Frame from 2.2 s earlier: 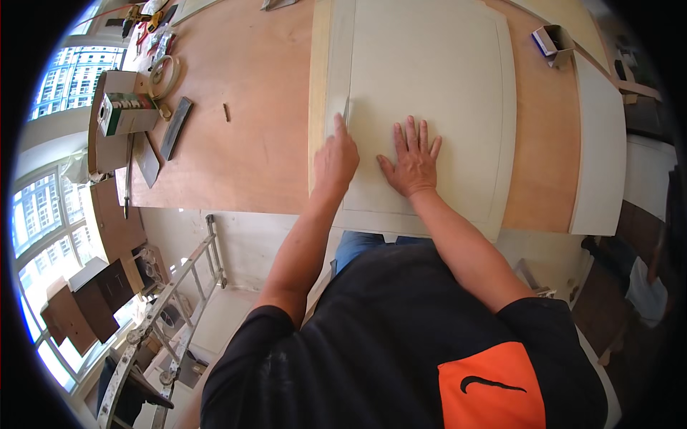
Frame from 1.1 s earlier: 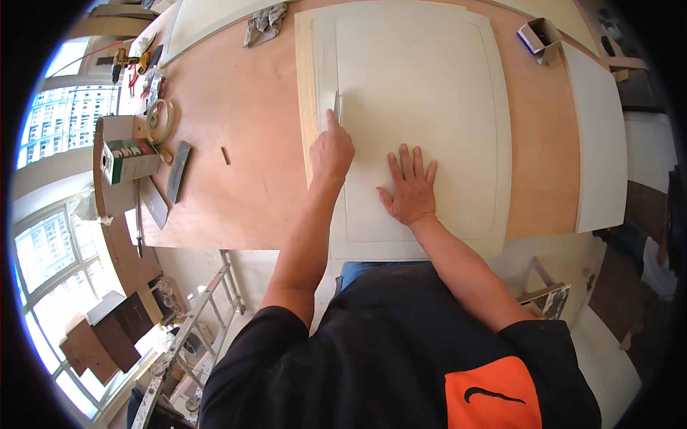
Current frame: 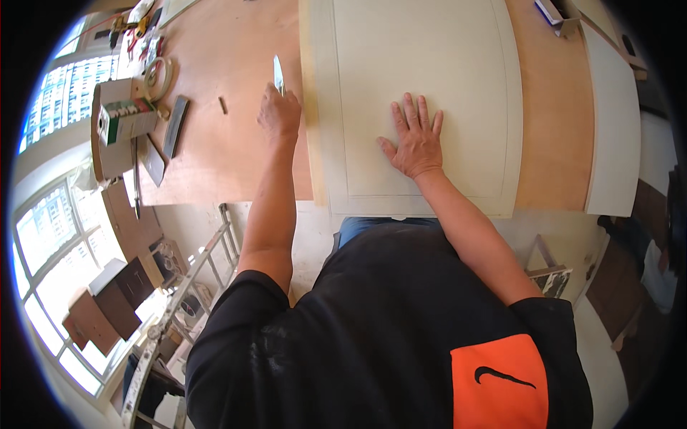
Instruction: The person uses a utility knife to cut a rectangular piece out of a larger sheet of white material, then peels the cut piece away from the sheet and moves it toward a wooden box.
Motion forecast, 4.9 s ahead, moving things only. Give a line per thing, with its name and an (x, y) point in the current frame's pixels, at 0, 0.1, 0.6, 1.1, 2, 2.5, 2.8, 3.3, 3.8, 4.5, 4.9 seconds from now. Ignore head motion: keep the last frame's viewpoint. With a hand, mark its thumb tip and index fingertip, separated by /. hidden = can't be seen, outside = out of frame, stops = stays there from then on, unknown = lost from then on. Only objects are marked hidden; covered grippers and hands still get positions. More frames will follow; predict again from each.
silver utility knife: (279, 80) (281, 97) (281, 107) stops
white sheet with rectangular outline: (416, 86) (416, 86) (423, 78) (419, 92) (430, 92) (429, 86) (427, 80) (468, 80) (485, 104) (512, 158) (486, 114)
left hand: (289, 90)/(275, 86) (293, 115)/(278, 111) (329, 198)/(317, 196) (307, 196)/(305, 193) (313, 186)/(320, 183) (335, 200)/(335, 200) (336, 179)/(330, 188) (398, 175)/(406, 175) (381, 140)/(376, 143) (391, 97)/(381, 102) (336, 134)/(342, 132)
right hand: (383, 138)/(396, 103) (389, 136)/(400, 102) (501, 175)/(527, 167) (492, 184)/(485, 176) (508, 197)/(494, 190) (502, 191)/(496, 188) (509, 179)/(504, 172) (563, 208)/(532, 175) (563, 203)/(550, 198) (594, 245)/(588, 238) (600, 139)/(606, 143)

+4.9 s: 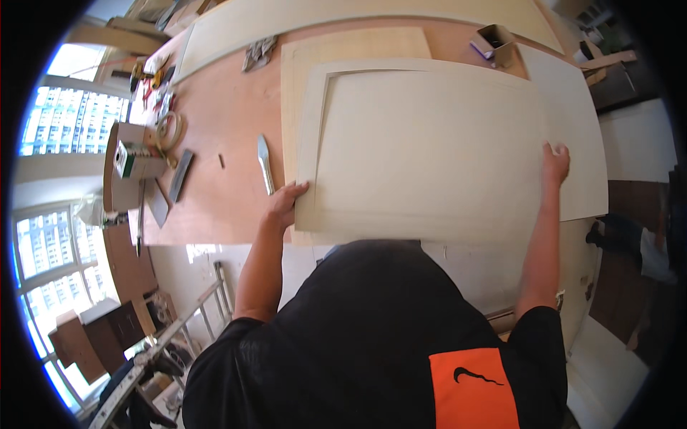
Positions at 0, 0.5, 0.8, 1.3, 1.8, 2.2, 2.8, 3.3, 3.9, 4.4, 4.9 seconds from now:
white sheet with rectangular outline: (427, 150) (415, 141) (404, 146) (418, 144) (411, 140) (409, 139) (421, 151) (429, 159) (432, 157) (419, 151) (409, 140)
left hand: (308, 185)/(314, 184) (339, 197)/(343, 194) (337, 205)/(346, 199) (340, 204)/(339, 194) (338, 193)/(351, 195) (338, 194)/(348, 195) (348, 197)/(364, 200) (371, 196)/(376, 190) (367, 184)/(385, 187) (338, 171)/(325, 146) (331, 157)/(329, 155)
right hand: (544, 141)/(554, 143) (369, 230)/(366, 235) (375, 210)/(364, 200) (371, 207)/(365, 200) (377, 204)/(363, 194) (374, 205)/(361, 194) (383, 229)/(383, 218) (385, 242)/(392, 232) (391, 241)/(389, 224) (355, 230)/(353, 207) (395, 215)/(385, 201)

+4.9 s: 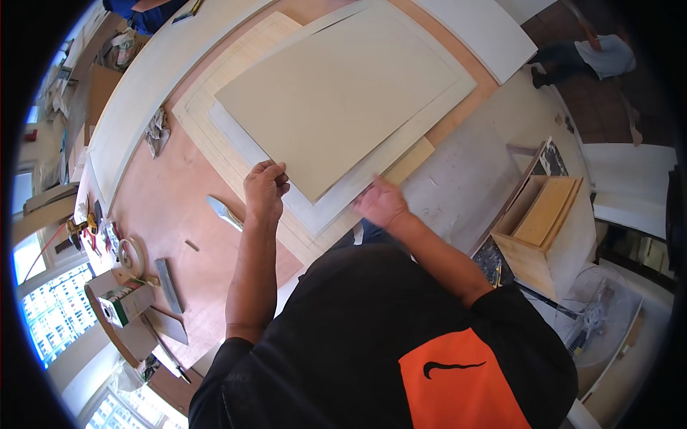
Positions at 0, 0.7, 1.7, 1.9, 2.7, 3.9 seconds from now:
white sheet with rectangular outline: (337, 102) (342, 108) (328, 114) (325, 115) (317, 122) (317, 123)
left hand: (280, 165)/(278, 164) (283, 179)/(286, 167) (253, 193)/(260, 176) (243, 197)/(250, 181) (236, 203)/(239, 183) (228, 194)/(234, 185)
right hand: (373, 174)/(355, 170) (409, 124)/(409, 124) (434, 118)/(433, 116) (436, 115)/(436, 112) (427, 124)/(432, 124) (408, 130)/(405, 126)

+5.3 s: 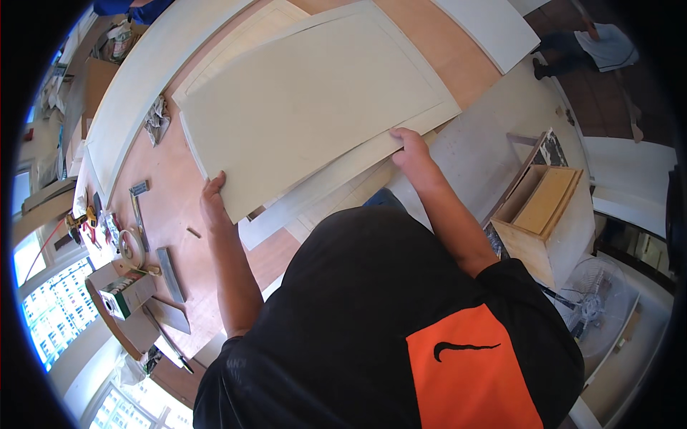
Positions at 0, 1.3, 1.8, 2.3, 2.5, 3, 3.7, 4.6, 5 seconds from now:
white sheet with rectangular outline: (311, 107) (303, 100) (305, 95) (305, 94) (307, 95) (308, 96) (319, 94) stops
left hand: (222, 173)/(227, 163) (274, 160)/(279, 149) (272, 160)/(277, 150) (270, 157)/(276, 150) (271, 161)/(276, 154) (269, 162)/(276, 153) (311, 152)/(316, 148) (307, 143)/(315, 136) (284, 145)/(294, 140)
right hand: (392, 134)/(393, 128) (374, 125)/(375, 121) (371, 129)/(367, 122) (367, 136)/(365, 127) (394, 122)/(390, 117) (420, 114)/(417, 109) (401, 117)/(404, 117) (404, 114)/(407, 117) (409, 112)/(399, 108)

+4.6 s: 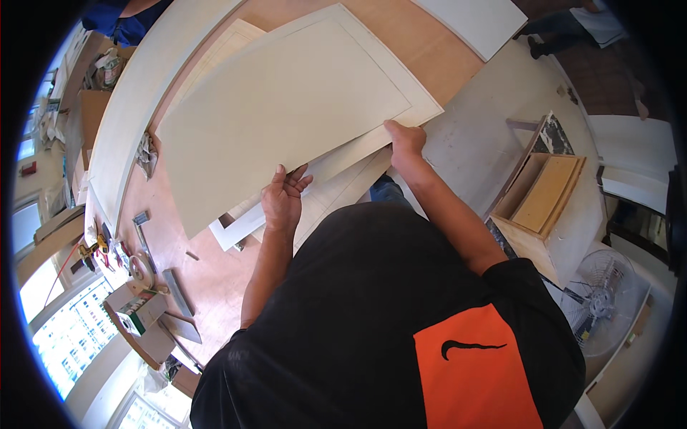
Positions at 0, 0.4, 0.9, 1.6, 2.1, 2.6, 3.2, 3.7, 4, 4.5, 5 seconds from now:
white sheet with rectangular outline: (290, 110) (285, 110) (280, 114) (281, 110) (282, 105) (281, 100) (279, 100) (280, 108) (278, 116) (274, 117) (265, 127)
left hand: (278, 166)/(286, 158) (260, 168)/(270, 162) (261, 168)/(270, 159) (284, 150)/(304, 145) (291, 141)/(307, 136) (292, 130)/(313, 124) (295, 130)/(312, 123) (314, 137)/(328, 135) (319, 145)/(331, 144) (301, 148)/(318, 145) (295, 175)/(309, 173)
right hand: (384, 121)/(388, 123) (384, 121)/(376, 116) (377, 127)/(379, 127) (371, 128)/(373, 119) (361, 126)/(361, 113) (358, 126)/(360, 112) (359, 119)/(358, 109) (386, 121)/(388, 114) (381, 125)/(387, 124) (395, 128)/(376, 120) (353, 109)/(352, 112)

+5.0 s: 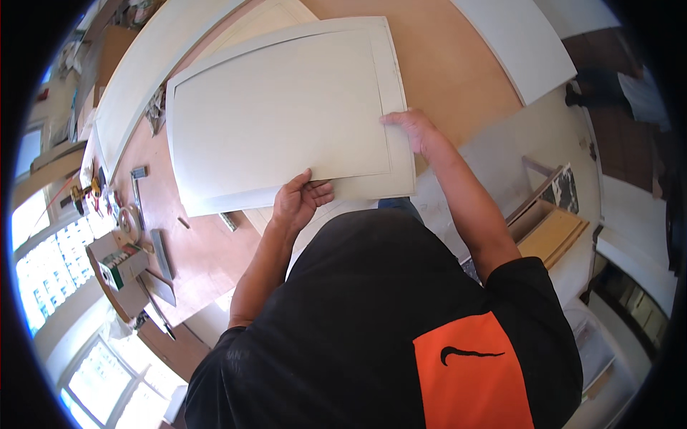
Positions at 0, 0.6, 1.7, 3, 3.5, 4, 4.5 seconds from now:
white sheet with rectangular outline: (286, 114) (282, 117) (275, 129) (280, 131) (279, 130) (276, 129) (279, 122)
left hand: (306, 171)/(320, 172) (299, 173)/(315, 170) (302, 187)/(317, 184) (307, 194)/(320, 192) (308, 193)/(321, 191) (309, 185)/(325, 181) (311, 175)/(323, 175)
right hand: (381, 118)/(378, 120) (380, 112)/(369, 113) (381, 56)/(371, 62) (367, 37)/(366, 45) (361, 41)/(359, 43) (383, 74)/(379, 79) (395, 139)/(382, 145)

